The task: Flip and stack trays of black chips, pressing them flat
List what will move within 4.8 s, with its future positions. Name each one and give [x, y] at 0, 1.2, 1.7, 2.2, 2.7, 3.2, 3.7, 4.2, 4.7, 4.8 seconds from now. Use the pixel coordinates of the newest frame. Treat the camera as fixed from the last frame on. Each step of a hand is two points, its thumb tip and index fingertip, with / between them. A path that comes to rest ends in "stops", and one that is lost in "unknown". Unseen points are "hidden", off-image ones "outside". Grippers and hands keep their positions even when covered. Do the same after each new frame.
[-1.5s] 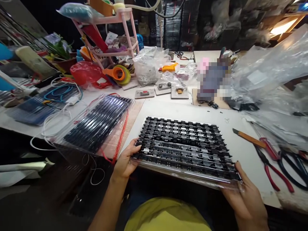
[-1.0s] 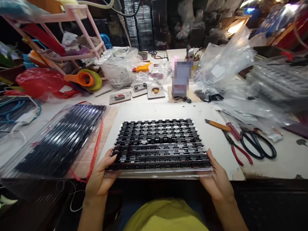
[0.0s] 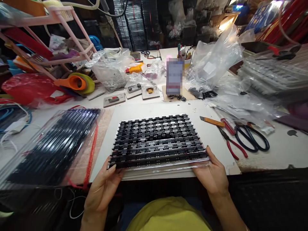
clear tray filled with black chips: [156, 141] [157, 145] [155, 144] [153, 141] [154, 139] [156, 139] [154, 140] [152, 142] [148, 148] [145, 151]
left hand: [115, 163]/[112, 147] [113, 165]/[111, 148] [104, 163]/[111, 154] [104, 163]/[108, 154] [103, 162]/[107, 149] [105, 163]/[110, 160] [103, 162]/[111, 158] [103, 162]/[109, 161] [84, 168]/[100, 153] [77, 173]/[92, 156]
right hand: [205, 147]/[200, 138] [205, 146]/[196, 140] [203, 148]/[196, 140] [202, 147]/[194, 142] [204, 149]/[194, 146] [205, 153]/[196, 148] [204, 153]/[197, 148] [204, 152]/[199, 150] [190, 173]/[187, 177] [182, 184]/[180, 191]

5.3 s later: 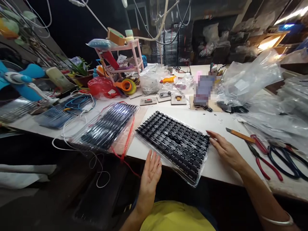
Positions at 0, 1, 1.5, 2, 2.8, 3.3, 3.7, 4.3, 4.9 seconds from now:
left hand: [157, 167]/[151, 151] [166, 149]/[169, 139] [171, 144]/[173, 137] [152, 144]/[162, 136] [133, 139]/[133, 133] [142, 134]/[142, 128] [149, 139]/[146, 127] [147, 147]/[142, 131] [149, 154]/[142, 134]
right hand: [212, 140]/[207, 133] [226, 158]/[219, 152] [233, 151]/[229, 148] [232, 151]/[229, 148] [228, 150]/[223, 146] [223, 151]/[221, 146] [223, 150]/[221, 146] stops

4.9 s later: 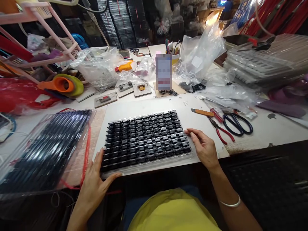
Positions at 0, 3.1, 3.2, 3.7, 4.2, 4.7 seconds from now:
empty clear ribbed plastic tray: [48, 150] hidden hidden [144, 139] stops
right hand: [192, 133]/[187, 130] [145, 155]/[146, 130] [164, 136]/[165, 121] [181, 128]/[181, 119] [178, 133]/[176, 124] [181, 135]/[181, 126]

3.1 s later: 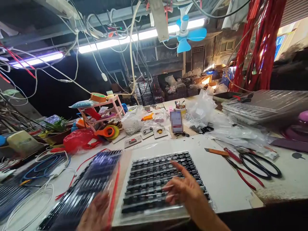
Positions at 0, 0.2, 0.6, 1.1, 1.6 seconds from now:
right hand: [173, 181]/[170, 165] [185, 168]/[184, 158] [198, 164]/[198, 158] [197, 171]/[195, 163] [201, 173]/[200, 165]

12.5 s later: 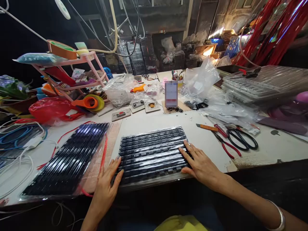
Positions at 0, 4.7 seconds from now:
clear tray filled with black chips: [153, 154] [161, 159]
empty clear ribbed plastic tray: [153, 152] [160, 156]
left hand: [122, 173]/[122, 158] [111, 150]/[118, 152]

